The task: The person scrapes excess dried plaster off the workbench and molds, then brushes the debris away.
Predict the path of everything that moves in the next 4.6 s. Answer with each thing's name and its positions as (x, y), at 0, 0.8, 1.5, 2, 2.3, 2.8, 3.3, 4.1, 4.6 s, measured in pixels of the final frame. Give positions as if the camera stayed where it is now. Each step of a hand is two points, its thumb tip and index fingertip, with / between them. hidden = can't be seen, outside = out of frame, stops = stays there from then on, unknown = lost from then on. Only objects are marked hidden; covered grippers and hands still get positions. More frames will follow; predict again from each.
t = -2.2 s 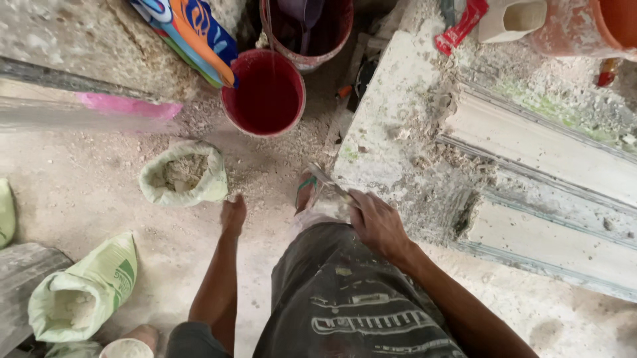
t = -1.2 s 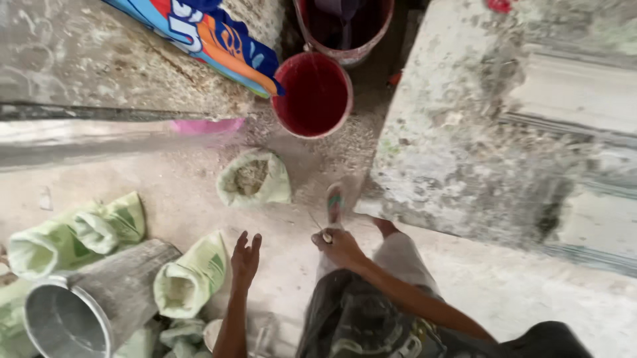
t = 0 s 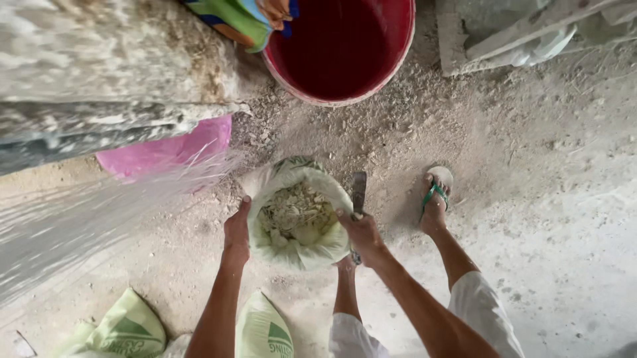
metal putty knife: (358, 207) (518, 243) hidden outside outside outside outside outside outside
pale green sack of plaster debris: (299, 217) (311, 145) stops
left hand: (247, 197)/(253, 210) (299, 221)/(276, 219) outside outside unknown
right hand: (327, 207)/(333, 218) (503, 252)/(510, 236) unknown

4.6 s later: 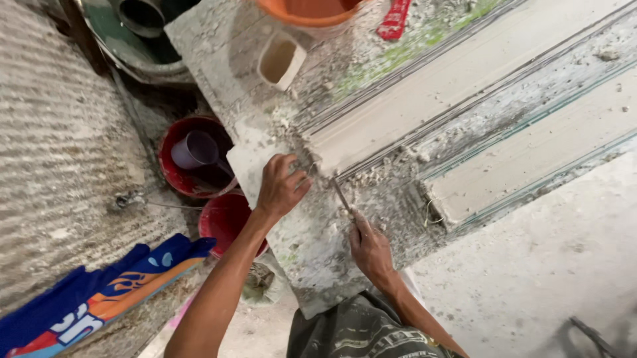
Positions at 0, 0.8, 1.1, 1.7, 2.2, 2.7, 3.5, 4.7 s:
metal putty knife: (344, 201) (337, 198) (338, 195) (327, 181) (320, 182) (319, 182) (304, 162) (313, 180)
left hand: (310, 179)/(304, 173) (346, 135)/(349, 132) (346, 137)/(351, 131) (349, 140)/(346, 135) (360, 139)/(355, 132) (343, 129)/(349, 121) (306, 134)/(313, 121) (282, 131)/(301, 140)
right hand: (354, 231)/(353, 214) (338, 225)/(343, 210) (340, 222)/(346, 207) (327, 208)/(332, 190) (320, 207)/(328, 189) (319, 193)/(330, 181) (306, 180)/(316, 167) (319, 198)/(324, 211)

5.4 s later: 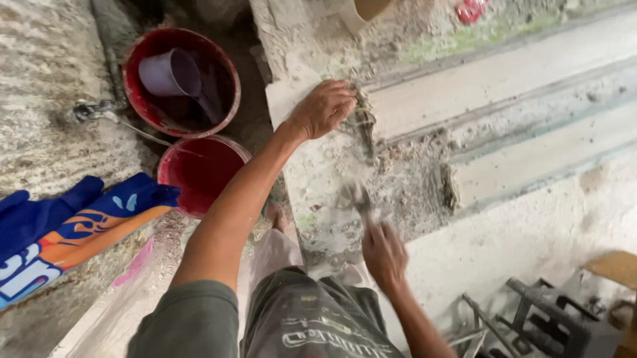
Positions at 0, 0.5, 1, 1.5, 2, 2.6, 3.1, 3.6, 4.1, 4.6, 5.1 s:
metal putty knife: (363, 207) (391, 266) (448, 225) (519, 130) (387, 170) (389, 175) (437, 197) (300, 266) (301, 271) (301, 230) (335, 275)
left hand: (351, 108)/(354, 112) (358, 139)/(355, 113) (376, 183)/(379, 164) (448, 156)/(446, 141) (372, 159)/(361, 144) (355, 183)/(344, 184) (317, 257)/(307, 252) (266, 283)/(275, 259) (275, 278)/(286, 253) (280, 266)/(292, 244) (229, 319)/(236, 309)
right hand: (367, 228)/(367, 224) (387, 268)/(393, 255) (449, 239)/(453, 227) (539, 138)/(534, 135) (405, 170)/(402, 168) (413, 171)/(414, 169) (443, 217)/(439, 206) (321, 277)/(313, 261) (330, 274)/(327, 270) (313, 240)/(322, 234) (352, 283)/(343, 270)

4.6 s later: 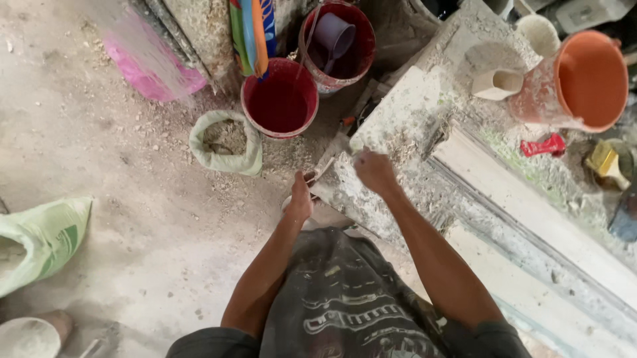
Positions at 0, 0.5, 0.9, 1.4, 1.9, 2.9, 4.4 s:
metal putty knife: (350, 154) (345, 198) (349, 201) (411, 248) (480, 276) (473, 281) (430, 265)
left hand: (297, 171)/(312, 173) (232, 159)/(232, 167) (256, 175)/(228, 169) (284, 166)/(257, 137) (415, 176)/(401, 140) (405, 239)/(403, 229) (411, 239)/(410, 230)
right hand: (351, 167)/(355, 174) (350, 214)/(353, 201) (354, 219)/(357, 212) (407, 265)/(415, 254) (476, 286)/(468, 279) (479, 292)/(468, 283) (447, 281)/(440, 271)

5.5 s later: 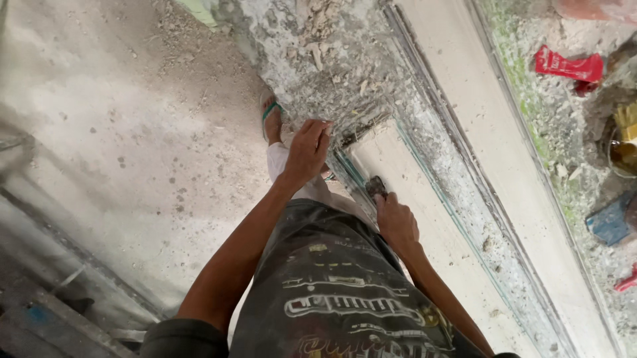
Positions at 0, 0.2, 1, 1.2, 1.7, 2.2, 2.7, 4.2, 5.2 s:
metal putty knife: (377, 190) (351, 159) (357, 179) (381, 258) (343, 221) (344, 158) (411, 283) (459, 316) outside
left hand: (326, 131)/(332, 122) (325, 129)/(331, 123) (336, 106)/(347, 78) (390, 144)/(411, 127) (391, 181)/(405, 183) (391, 171)/(407, 175) (392, 179)/(407, 177) (456, 267)/(470, 262) (511, 343)/(527, 342)
right hand: (369, 196)/(377, 197) (351, 167)/(360, 178) (360, 205)/(365, 195) (377, 275)/(378, 267) (349, 216)/(353, 212) (365, 168)/(354, 173) (429, 280)/(424, 283) (473, 322)/(468, 320) outside

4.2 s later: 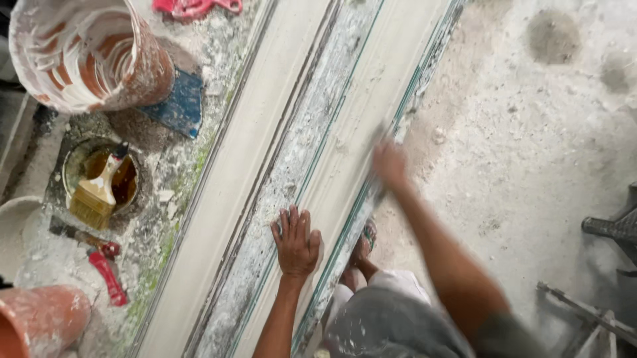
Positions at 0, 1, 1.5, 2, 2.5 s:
metal putty knife: (380, 159) outside outside (455, 10) outside
left hand: (315, 231)/(305, 211) (386, 69)/(374, 49) (408, 35)/(396, 13) (405, 40)/(395, 14) outside
right hand: (378, 143)/(382, 138) outside outside outside outside

